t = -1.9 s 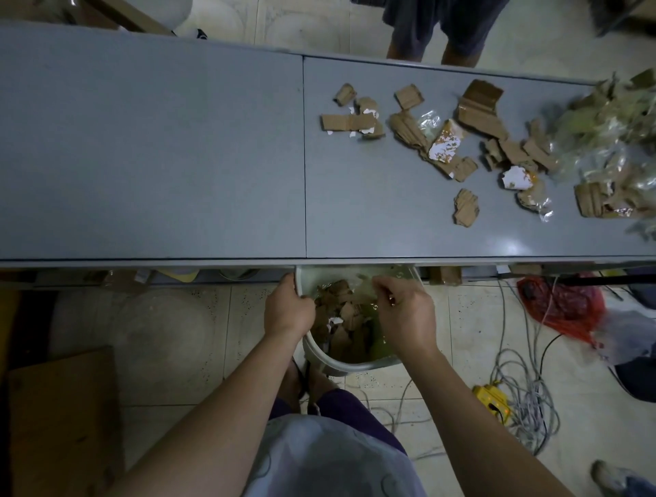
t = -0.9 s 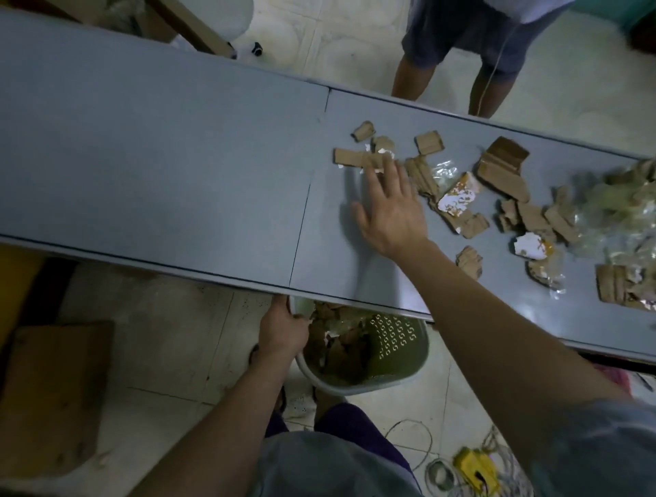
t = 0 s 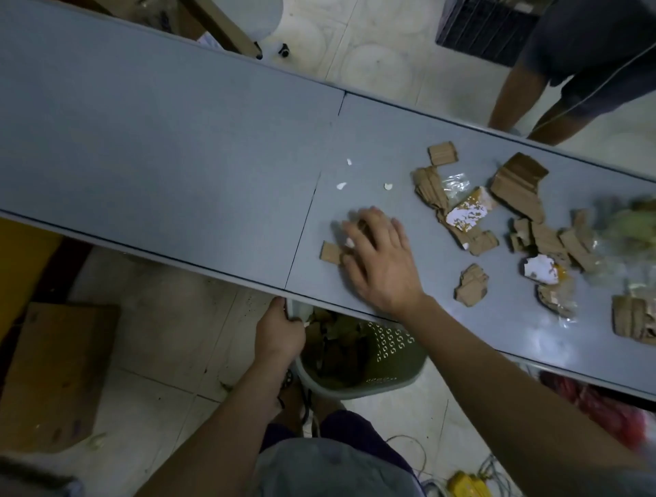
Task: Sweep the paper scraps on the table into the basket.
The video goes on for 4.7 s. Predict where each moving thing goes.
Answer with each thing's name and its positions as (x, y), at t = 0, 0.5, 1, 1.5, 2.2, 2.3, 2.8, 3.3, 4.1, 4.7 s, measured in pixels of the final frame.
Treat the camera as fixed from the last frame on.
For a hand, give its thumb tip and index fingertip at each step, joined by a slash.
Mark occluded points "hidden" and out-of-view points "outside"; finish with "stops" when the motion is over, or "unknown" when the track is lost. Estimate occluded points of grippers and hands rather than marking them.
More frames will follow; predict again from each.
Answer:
pale green plastic basket: (356, 348) (357, 353) (357, 352) (356, 350) (350, 351) (349, 353) (348, 354) (350, 355) (357, 356) (364, 359)
small folded cardboard scrap: hidden hidden (369, 183) (350, 245) hidden hidden hidden hidden hidden hidden
white paper flecks: (348, 243) (343, 250) (343, 250) (343, 250) (343, 250) (343, 250) (311, 320) hidden hidden hidden
left hand: (294, 324)/(301, 307) (292, 324)/(296, 307) (293, 323)/(299, 305) (294, 322)/(302, 305) (294, 320)/(301, 303) (294, 321)/(302, 304) (293, 323)/(300, 305) (294, 321)/(300, 305) (304, 329)/(307, 311) (307, 327)/(312, 309)
right hand: (349, 256)/(348, 225) (320, 211)/(337, 180) (364, 196)/(376, 188) (370, 230)/(374, 218) (329, 338)/(323, 305) (345, 319)/(340, 285) (324, 344)/(337, 297) (314, 275)/(334, 238) (350, 355)/(340, 319) (345, 262)/(372, 228)

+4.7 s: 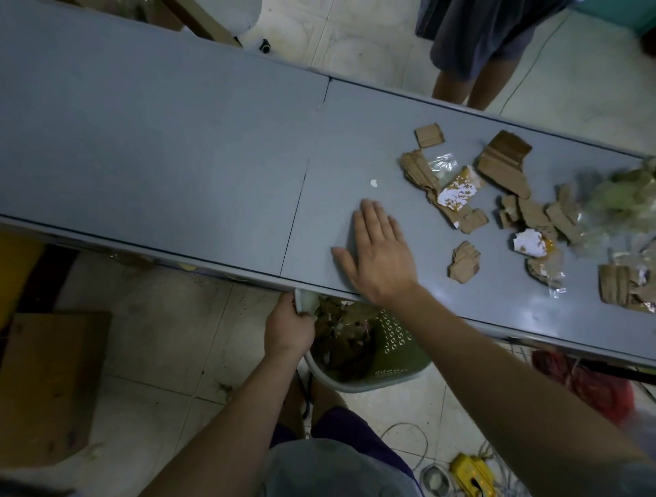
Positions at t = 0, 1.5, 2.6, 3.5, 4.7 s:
tiny white paper scrap: (373, 182) (367, 208) (367, 210) (365, 239) hidden
left hand: (304, 315)/(308, 296) (304, 313)/(307, 296) (304, 315)/(307, 295) (304, 313)/(308, 296) (315, 325)/(318, 309)
right hand: (339, 246)/(364, 212) (375, 241)/(373, 223) (372, 230)/(378, 216) (372, 248)/(373, 243) (382, 328)/(381, 323)

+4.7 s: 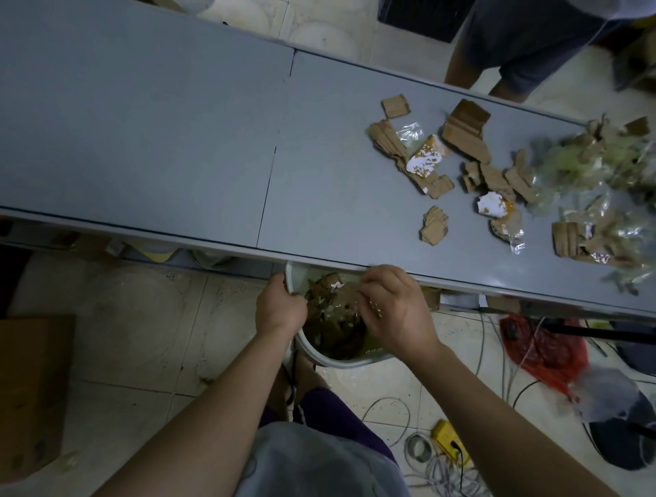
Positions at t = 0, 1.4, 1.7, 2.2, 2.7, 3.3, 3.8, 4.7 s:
pale green plastic basket: (346, 316) (413, 320) (407, 319) (402, 318) (403, 318) (398, 315) (388, 317) (437, 328)
ridged cardboard scrap: (386, 138) (386, 138) (390, 154) (375, 157) (378, 170) (367, 199) hidden hidden
white and orange wrapper with cardboard: (425, 159) (420, 157) (398, 216) (399, 246) (399, 246) (394, 270) hidden hidden
left hand: (296, 299)/(297, 284) (351, 306)/(353, 291) (349, 303)/(350, 286) (338, 303)/(339, 286) (337, 301)/(338, 285) (332, 299)/(336, 280) (330, 302)/(333, 288) (382, 311)/(386, 298)
right hand: (360, 294)/(360, 290) (410, 198)/(423, 161) (399, 253)/(398, 226) (395, 167)/(394, 138) (390, 163)/(403, 127) (377, 206)/(373, 179) (386, 298)/(379, 268) (477, 255)/(490, 222)

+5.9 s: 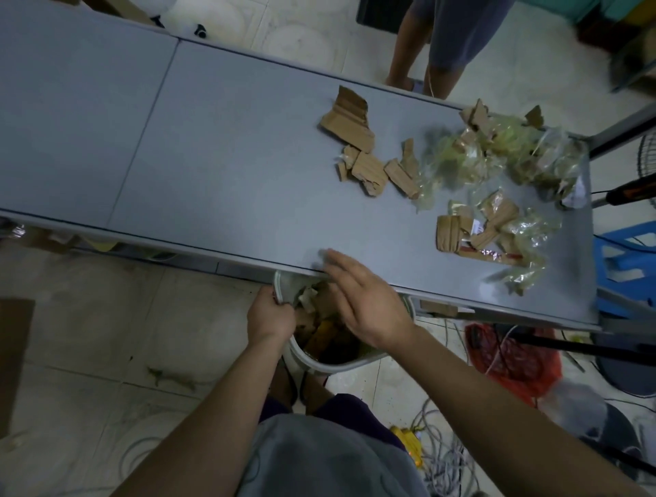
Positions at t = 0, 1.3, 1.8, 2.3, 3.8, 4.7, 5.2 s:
pale green plastic basket: (341, 321) (332, 324) (334, 323) (334, 322) (343, 328) (436, 347) (431, 347)
overlapping cardboard scraps: (363, 170) (341, 236) (310, 274) hidden hidden hidden hidden
large folded cardboard piece: (347, 120) (347, 120) (347, 120) (347, 120) (318, 301) hidden hidden
taped cardboard bundle with label: (486, 233) (486, 233) (486, 233) (486, 233) (486, 233) (483, 230) (441, 270)
left hand: (285, 308)/(291, 295) (275, 305)/(281, 291) (277, 302)/(282, 291) (275, 311)/(282, 295) (290, 312)/(298, 299) (383, 339)/(382, 319) (380, 334)/(388, 322)
right hand: (333, 284)/(327, 261) (305, 255)/(313, 233) (306, 285)/(309, 249) (335, 268)/(323, 242) (336, 314)/(333, 283) (476, 277)/(495, 249) (464, 309)/(466, 282)

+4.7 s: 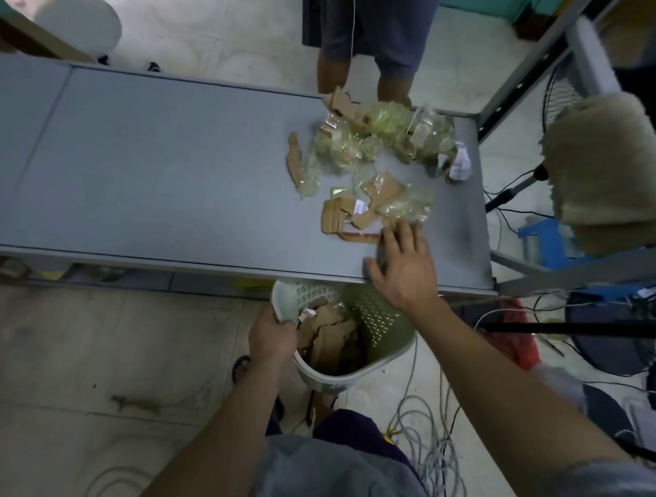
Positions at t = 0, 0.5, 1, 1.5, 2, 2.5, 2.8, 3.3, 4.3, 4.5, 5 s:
pale green plastic basket: (344, 332) (338, 332) (324, 337) (311, 329) (313, 328) (305, 318) (306, 318) (285, 319) (332, 321) (331, 318) (326, 322)
taped cardboard bundle with label: (371, 210) (320, 249) (289, 284) hidden hidden hidden hidden hidden hidden hidden hidden
narrow cardboard scrap with clear tape: (298, 163) (298, 163) (298, 163) (298, 163) (297, 156) (279, 231) (290, 242) hidden hidden hidden hidden
crumpled yellowish tape wad: (359, 130) (359, 130) (359, 130) (359, 130) (359, 130) (359, 130) (359, 130) (359, 130) (354, 130) (358, 138) (330, 219)
tape wad with white label: (438, 143) (438, 143) (438, 143) (438, 143) (438, 143) (438, 143) (438, 143) (438, 143) (438, 143) (439, 147) (395, 164)
left hand: (288, 329)/(291, 309) (286, 324)/(293, 311) (271, 318)/(277, 315) (256, 323)/(267, 310) (262, 307)/(261, 307) (254, 304)/(256, 300) (254, 304)/(258, 302) (234, 309)/(239, 304) (279, 301)/(280, 303) (276, 306)/(279, 303) (279, 307)/(281, 302)
right hand: (367, 256)/(390, 228) (342, 284)/(350, 260) (315, 326)/(317, 296) (277, 316)/(282, 297) (281, 213)/(287, 177) (285, 244)/(287, 242) (310, 231)/(326, 210) (267, 320)/(259, 291) (326, 164)/(357, 96) (338, 169)/(346, 127) (314, 258)/(320, 214)

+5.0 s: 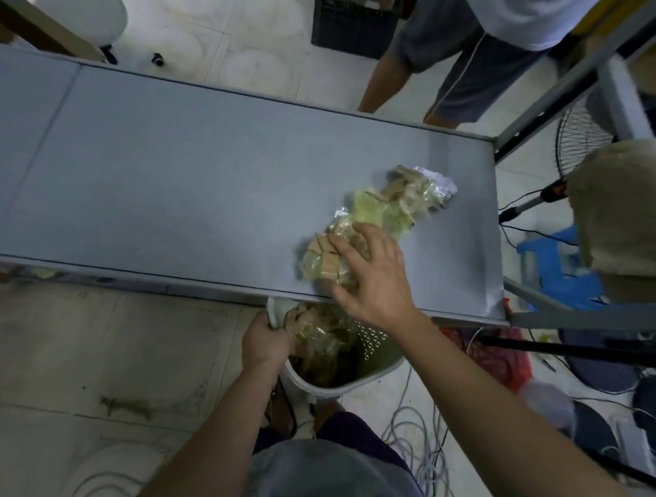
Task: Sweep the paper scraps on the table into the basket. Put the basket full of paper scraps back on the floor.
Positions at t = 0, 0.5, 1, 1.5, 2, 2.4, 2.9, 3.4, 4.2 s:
pale green plastic basket: (336, 345) (338, 352) (335, 353) (334, 351) (332, 351) (334, 353) (329, 356) (326, 369) (377, 397)
crumpled yellowish tape wad: (346, 241) (353, 249) (316, 304) (328, 325) (316, 353) (317, 347) (310, 364) (302, 386) (356, 397)
tape wad with white label: (418, 191) (416, 192) (383, 226) (385, 227) (385, 227) (384, 219) (321, 291) (308, 339) (381, 368)
left hand: (288, 327)/(290, 322) (285, 332)/(289, 325) (284, 333)/(283, 332) (274, 342)/(283, 332) (276, 344)/(283, 330) (268, 345)/(276, 328) (265, 349)/(276, 334) (261, 357)/(272, 339) (327, 362)/(337, 341)
right hand: (330, 283)/(337, 236) (382, 217)/(419, 179) (334, 286)/(350, 245) (345, 334)/(332, 296) (317, 324)/(318, 291) (359, 230)/(373, 201) (322, 323)/(320, 280) (310, 356)/(328, 310) (410, 404)/(439, 378)

